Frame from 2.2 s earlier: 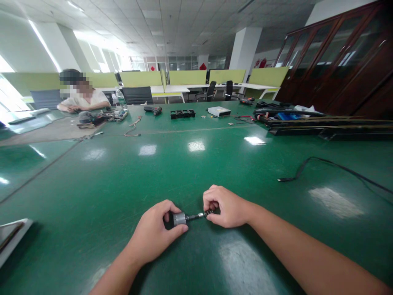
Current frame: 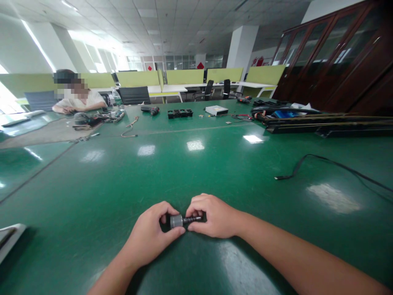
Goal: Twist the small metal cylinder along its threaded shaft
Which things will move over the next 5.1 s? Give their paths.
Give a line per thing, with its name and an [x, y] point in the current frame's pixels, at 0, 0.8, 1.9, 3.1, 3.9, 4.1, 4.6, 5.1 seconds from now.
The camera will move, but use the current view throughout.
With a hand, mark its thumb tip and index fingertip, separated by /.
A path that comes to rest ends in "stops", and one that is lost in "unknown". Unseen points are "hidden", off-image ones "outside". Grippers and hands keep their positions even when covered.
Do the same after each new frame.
black coil spring: [193, 220] [194, 219] [201, 216] [198, 210] [190, 215] [192, 216] stops
right hand: [190, 228]/[189, 222] [190, 227]/[191, 222] [199, 223]/[199, 220] [193, 220]/[191, 216] [189, 219]/[185, 212] [188, 224]/[186, 219] [189, 224]/[184, 221] [189, 228]/[184, 221]

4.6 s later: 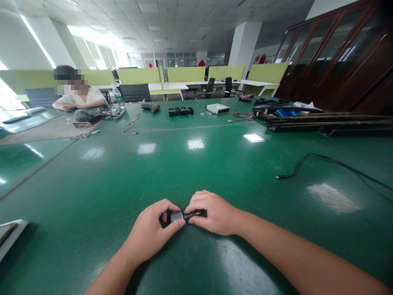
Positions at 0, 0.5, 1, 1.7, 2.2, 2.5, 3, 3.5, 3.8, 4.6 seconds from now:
black coil spring: [192, 215] [192, 216] [193, 215] [194, 216] [195, 216] [198, 214] [202, 212] [206, 209] [191, 215] [192, 215]
left hand: [182, 219]/[180, 216] [180, 226]/[179, 217] stops
right hand: [190, 221]/[185, 218] [189, 225]/[184, 218] [192, 222]/[187, 219] [190, 225]/[189, 219] [192, 222]/[193, 219] [195, 221]/[195, 217] [200, 217]/[199, 214] [203, 214]/[202, 212] [194, 225]/[182, 213] [194, 222]/[187, 217]

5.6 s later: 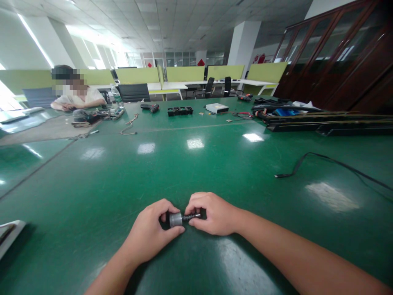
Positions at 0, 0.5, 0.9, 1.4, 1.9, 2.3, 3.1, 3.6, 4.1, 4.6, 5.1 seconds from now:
black coil spring: [192, 216] [193, 217] [195, 216] [200, 216] [205, 208] [203, 211] [190, 215] stops
left hand: [179, 228]/[177, 219] [179, 229]/[177, 219] [179, 229]/[177, 220] [179, 228]/[177, 219] [179, 227]/[177, 218] [179, 228]/[177, 219] [180, 220]/[179, 218] [180, 221]/[178, 217] [180, 225]/[178, 217] [180, 224]/[178, 217] [181, 221]/[177, 217]
right hand: [193, 222]/[188, 219] [191, 225]/[190, 220] [193, 223]/[192, 219] [197, 221]/[196, 218] [205, 212]/[205, 211] [204, 215]/[204, 214] [192, 221]/[188, 217] [192, 222]/[188, 218] [193, 222]/[188, 218] [191, 226]/[186, 218] [188, 224]/[184, 217]

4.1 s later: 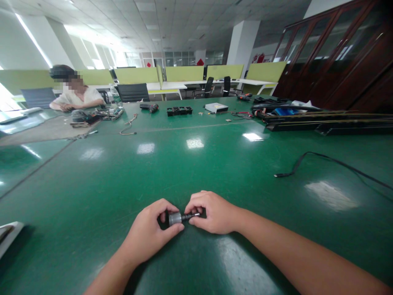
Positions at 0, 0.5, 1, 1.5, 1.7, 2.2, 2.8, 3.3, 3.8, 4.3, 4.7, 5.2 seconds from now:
black coil spring: [191, 216] [191, 216] [191, 214] [192, 215] [192, 216] [193, 215] [198, 214] [204, 210] [205, 209] [191, 216] stops
right hand: [193, 222]/[188, 218] [191, 226]/[186, 218] [188, 225]/[183, 218] [192, 221]/[187, 219] [192, 223]/[188, 219] [190, 225]/[191, 218] [195, 222]/[195, 218] [203, 216]/[202, 213] [203, 215]/[203, 213] [196, 223]/[186, 214] [191, 225]/[186, 218] [191, 226]/[187, 219]

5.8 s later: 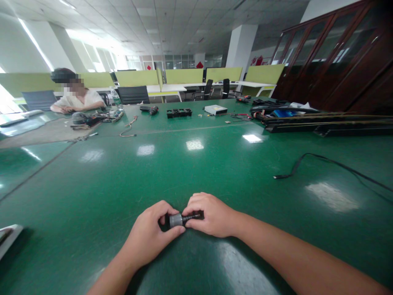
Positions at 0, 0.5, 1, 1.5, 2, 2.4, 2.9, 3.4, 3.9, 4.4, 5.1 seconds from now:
black coil spring: [192, 216] [192, 217] [192, 219] [193, 218] [194, 219] [195, 219] [198, 217] [205, 206] [190, 218] stops
right hand: [188, 225]/[183, 221] [188, 226]/[185, 221] [191, 225]/[189, 221] [191, 227]/[189, 221] [192, 227]/[190, 222] [192, 227]/[192, 221] [196, 225]/[197, 221] [202, 213]/[203, 211] [194, 225]/[182, 217] [191, 225]/[186, 221] [190, 227]/[183, 219]

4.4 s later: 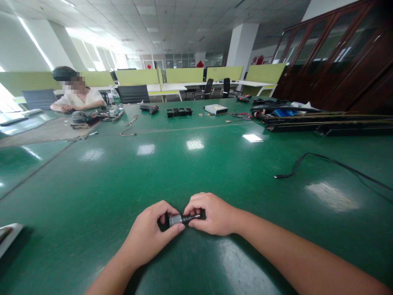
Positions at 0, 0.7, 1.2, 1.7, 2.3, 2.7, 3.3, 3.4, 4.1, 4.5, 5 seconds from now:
black coil spring: [191, 217] [190, 218] [191, 218] [192, 218] [193, 219] [195, 218] [196, 219] [197, 218] [204, 211] [205, 211] [190, 217]
right hand: [191, 224]/[186, 220] [190, 227]/[183, 218] [189, 228]/[184, 221] [190, 230]/[187, 222] [192, 225]/[192, 222] [193, 224]/[191, 221] [195, 224]/[193, 221] [195, 224]/[194, 221] [204, 215]/[203, 215] [204, 216]/[204, 215] [195, 225]/[184, 214]

